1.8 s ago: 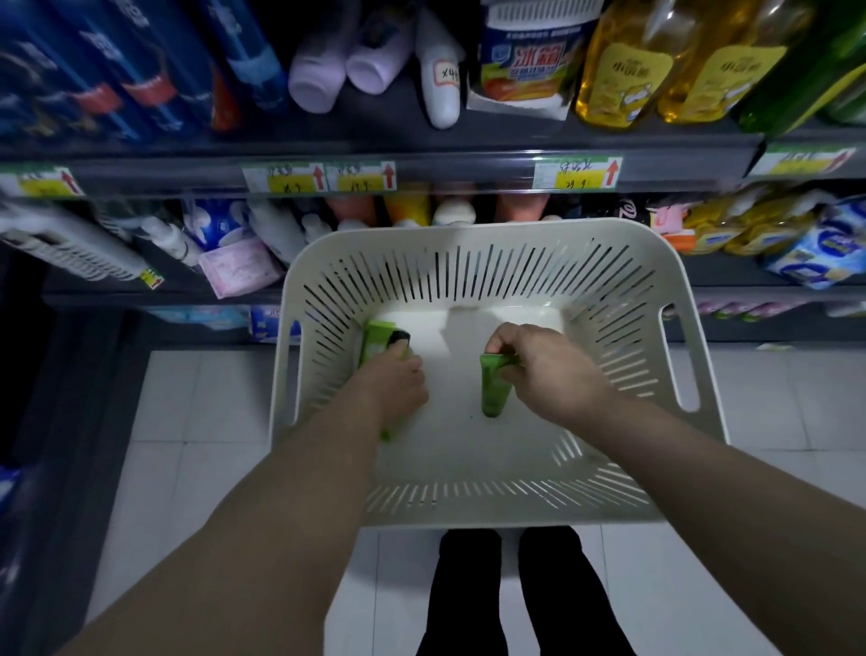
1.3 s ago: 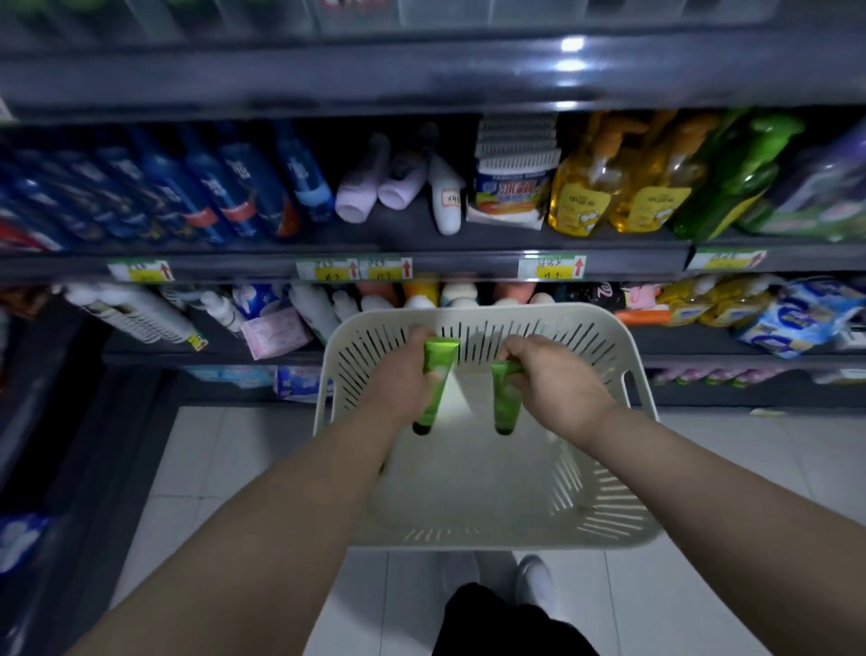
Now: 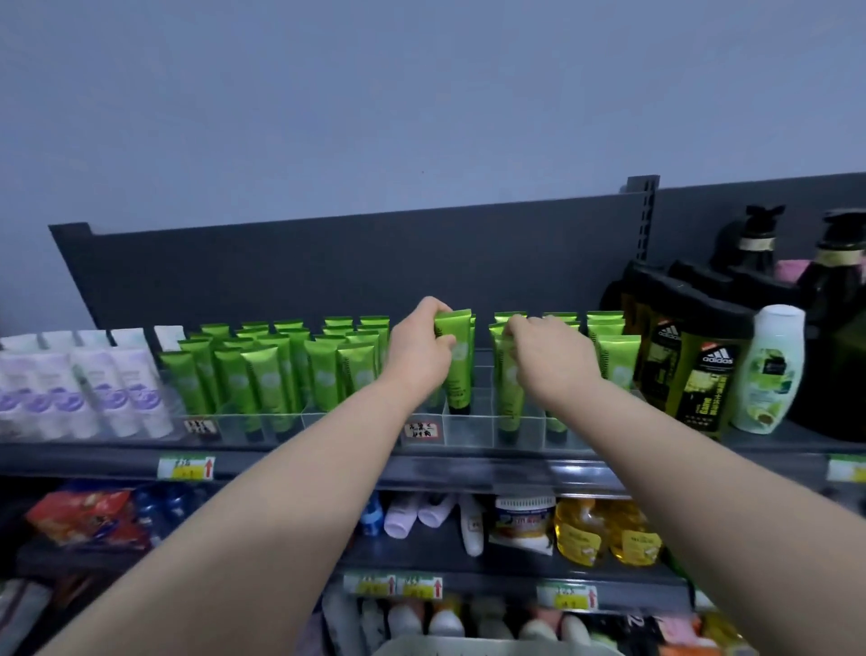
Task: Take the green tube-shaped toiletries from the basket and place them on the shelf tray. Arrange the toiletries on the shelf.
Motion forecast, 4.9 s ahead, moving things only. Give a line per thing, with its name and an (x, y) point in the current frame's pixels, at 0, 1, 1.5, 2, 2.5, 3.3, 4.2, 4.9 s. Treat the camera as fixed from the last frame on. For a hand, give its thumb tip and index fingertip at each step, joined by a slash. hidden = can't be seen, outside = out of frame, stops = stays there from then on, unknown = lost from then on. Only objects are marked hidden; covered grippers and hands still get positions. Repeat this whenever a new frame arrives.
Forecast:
green tube with black cap: (457, 356) (455, 384) stops
green tube with black cap: (510, 385) (502, 395) (497, 400) stops
green tube with black cap: outside outside outside outside outside (447, 563) (417, 379) (420, 379)
left hand: (447, 334)/(448, 313) (431, 384)/(431, 352) outside outside outside (424, 495)/(428, 483) (408, 333)/(422, 339) (426, 329)/(428, 324)
right hand: (531, 352)/(516, 333) (517, 393)/(496, 366) (495, 641)/(477, 621) outside outside (492, 549)/(481, 524) (450, 334)/(443, 309) (429, 332)/(430, 330)

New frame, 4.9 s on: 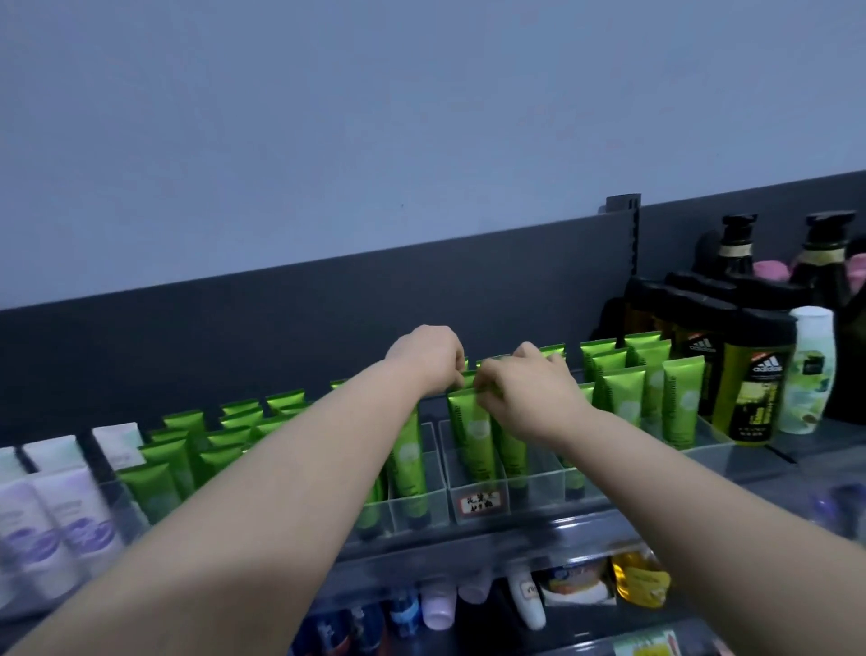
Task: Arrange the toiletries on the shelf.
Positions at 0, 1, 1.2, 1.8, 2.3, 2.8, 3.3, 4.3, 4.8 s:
green tube with black cap: (511, 453) (511, 453) (510, 436) stops
left hand: (461, 379)/(463, 374) (448, 361)/(453, 362) (427, 356)/(437, 362) (500, 364)/(493, 361) (491, 363)/(487, 369) (504, 355)/(481, 361) (485, 355)/(490, 359) (543, 363)/(537, 363) (531, 344)/(541, 347)
right hand: (477, 384)/(473, 381) (457, 401)/(465, 370) (491, 391)/(483, 360) (513, 385)/(501, 378) (515, 386)/(501, 380) (511, 373)/(507, 374) (557, 354)/(537, 360) (573, 353)/(567, 364) (597, 341)/(579, 347)

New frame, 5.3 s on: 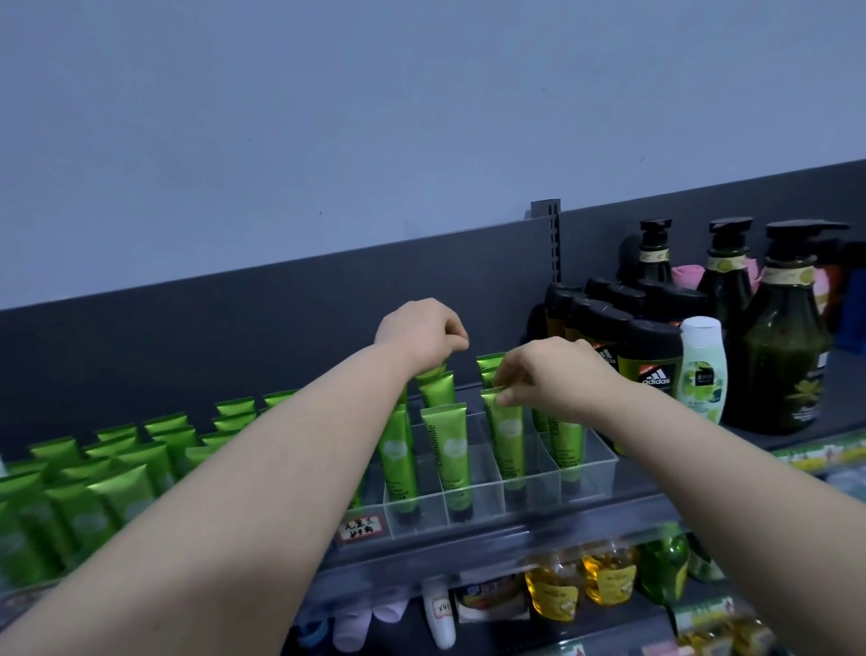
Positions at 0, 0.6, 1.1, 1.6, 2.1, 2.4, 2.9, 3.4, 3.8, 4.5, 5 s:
left hand: (462, 340)/(465, 342) (488, 373)/(483, 371) (490, 345)/(479, 349) (471, 349)/(485, 352) (515, 330)/(520, 335) (534, 327)/(535, 328) (509, 340)/(523, 342) (519, 350)/(527, 348) (462, 332)/(474, 327) (134, 444)/(135, 417) (192, 436)/(194, 430)
right hand: (489, 392)/(493, 379) (497, 399)/(494, 384) (502, 396)/(500, 390) (519, 358)/(514, 368) (557, 384)/(544, 371) (561, 389)/(548, 376) (559, 353)/(553, 365) (553, 347)/(547, 361) (529, 351)/(513, 349) (311, 427)/(303, 408) (250, 426)/(254, 408)

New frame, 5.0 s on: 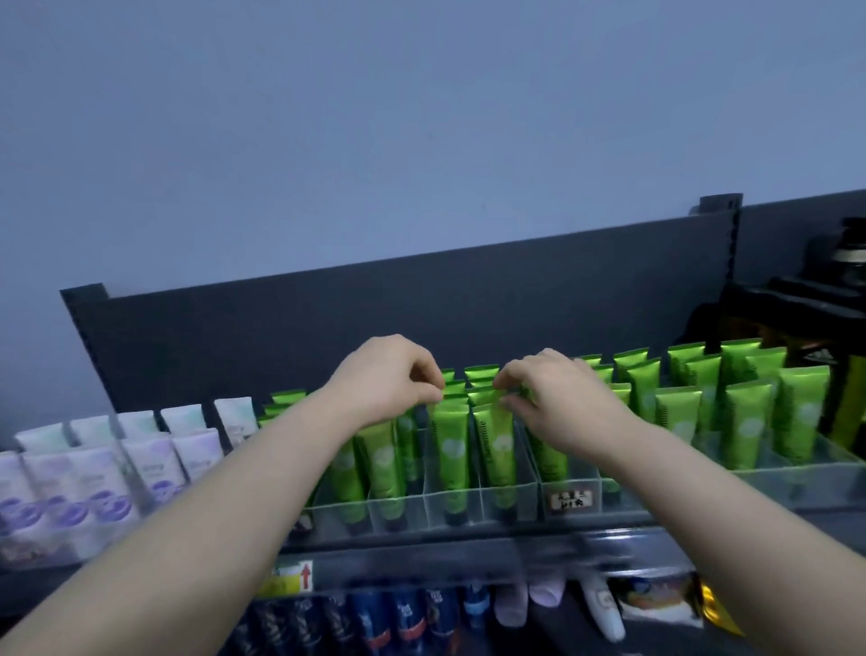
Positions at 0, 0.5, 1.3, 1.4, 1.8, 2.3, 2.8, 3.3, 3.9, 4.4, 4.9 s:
left hand: (442, 394)/(443, 388) (436, 409)/(434, 407) (412, 349)/(423, 351) (410, 357)/(418, 357) (445, 399)/(443, 394) (433, 397)/(425, 394) (440, 381)/(442, 379) (468, 369)/(464, 367) (480, 379)/(476, 376) (388, 357)/(393, 348) (345, 368)/(353, 363)
right hand: (496, 389)/(490, 374) (474, 399)/(478, 384) (451, 379)/(442, 376) (452, 377)/(442, 372) (479, 387)/(476, 388) (497, 395)/(493, 400) (501, 360)/(490, 364) (509, 359)/(493, 361) (511, 378)/(495, 383) (461, 383)/(450, 381) (393, 388)/(381, 384)

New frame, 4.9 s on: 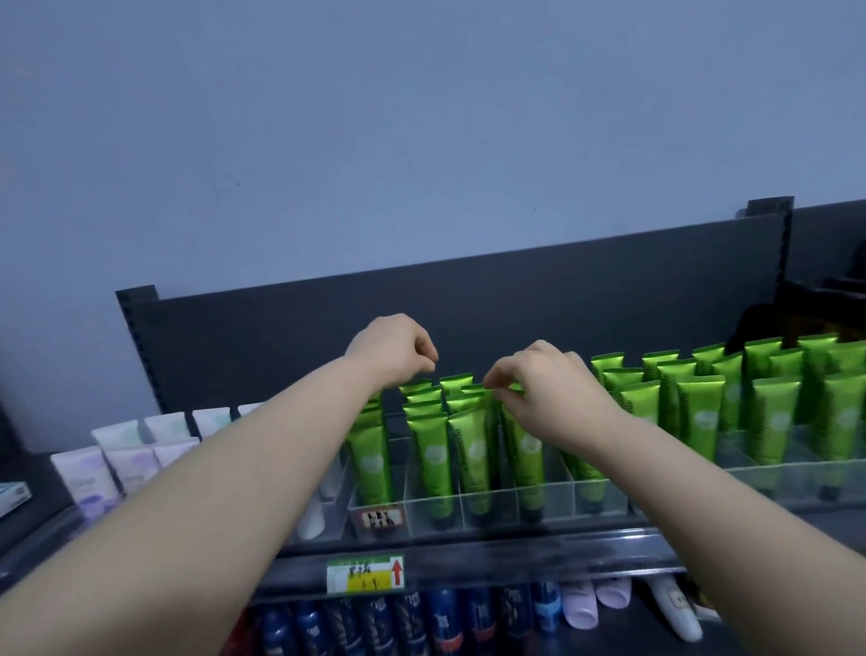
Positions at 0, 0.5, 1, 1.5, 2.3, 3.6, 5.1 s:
left hand: (431, 363)/(437, 358) (476, 391)/(476, 388) (460, 369)/(456, 369) (445, 369)/(444, 369) (404, 399)/(400, 396) (377, 387)/(375, 385) (239, 437)/(243, 430)
right hand: (496, 379)/(479, 377) (499, 377)/(483, 377) (477, 396)/(466, 389) (462, 393)/(457, 389) (425, 413)/(418, 402) (391, 404)/(391, 395) (266, 421)/(272, 423)

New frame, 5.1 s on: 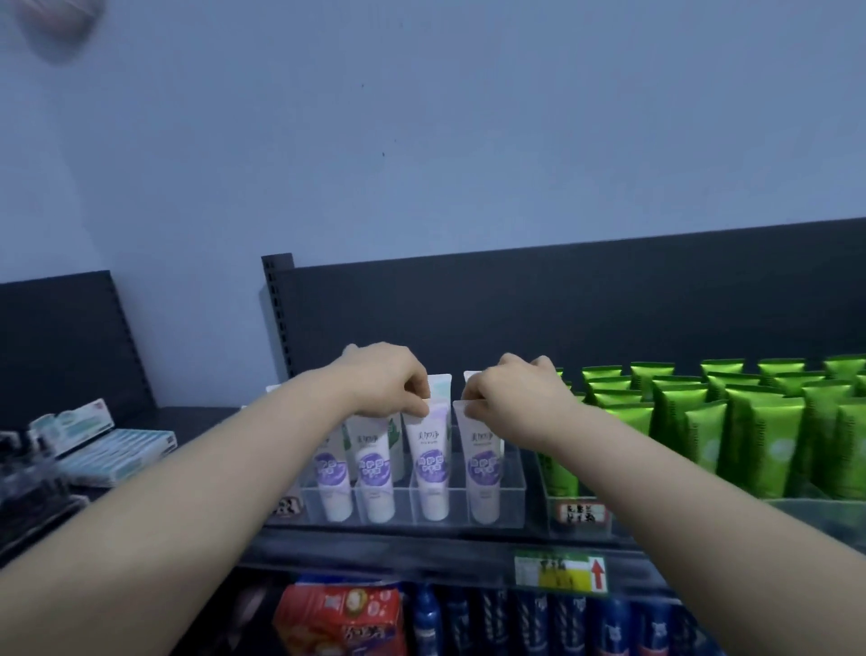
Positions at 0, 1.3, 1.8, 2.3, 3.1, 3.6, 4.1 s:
left hand: (428, 406)/(427, 400) (301, 415)/(309, 386) (266, 421)/(274, 418) (296, 389)/(296, 384) (291, 400)/(297, 391) (295, 393)/(302, 372) (336, 356)/(345, 334)
right hand: (463, 393)/(460, 395) (346, 401)/(348, 394) (324, 400)/(326, 406) (327, 382)/(331, 389) (347, 373)/(343, 374) (336, 356)/(335, 355) (418, 391)/(406, 380)

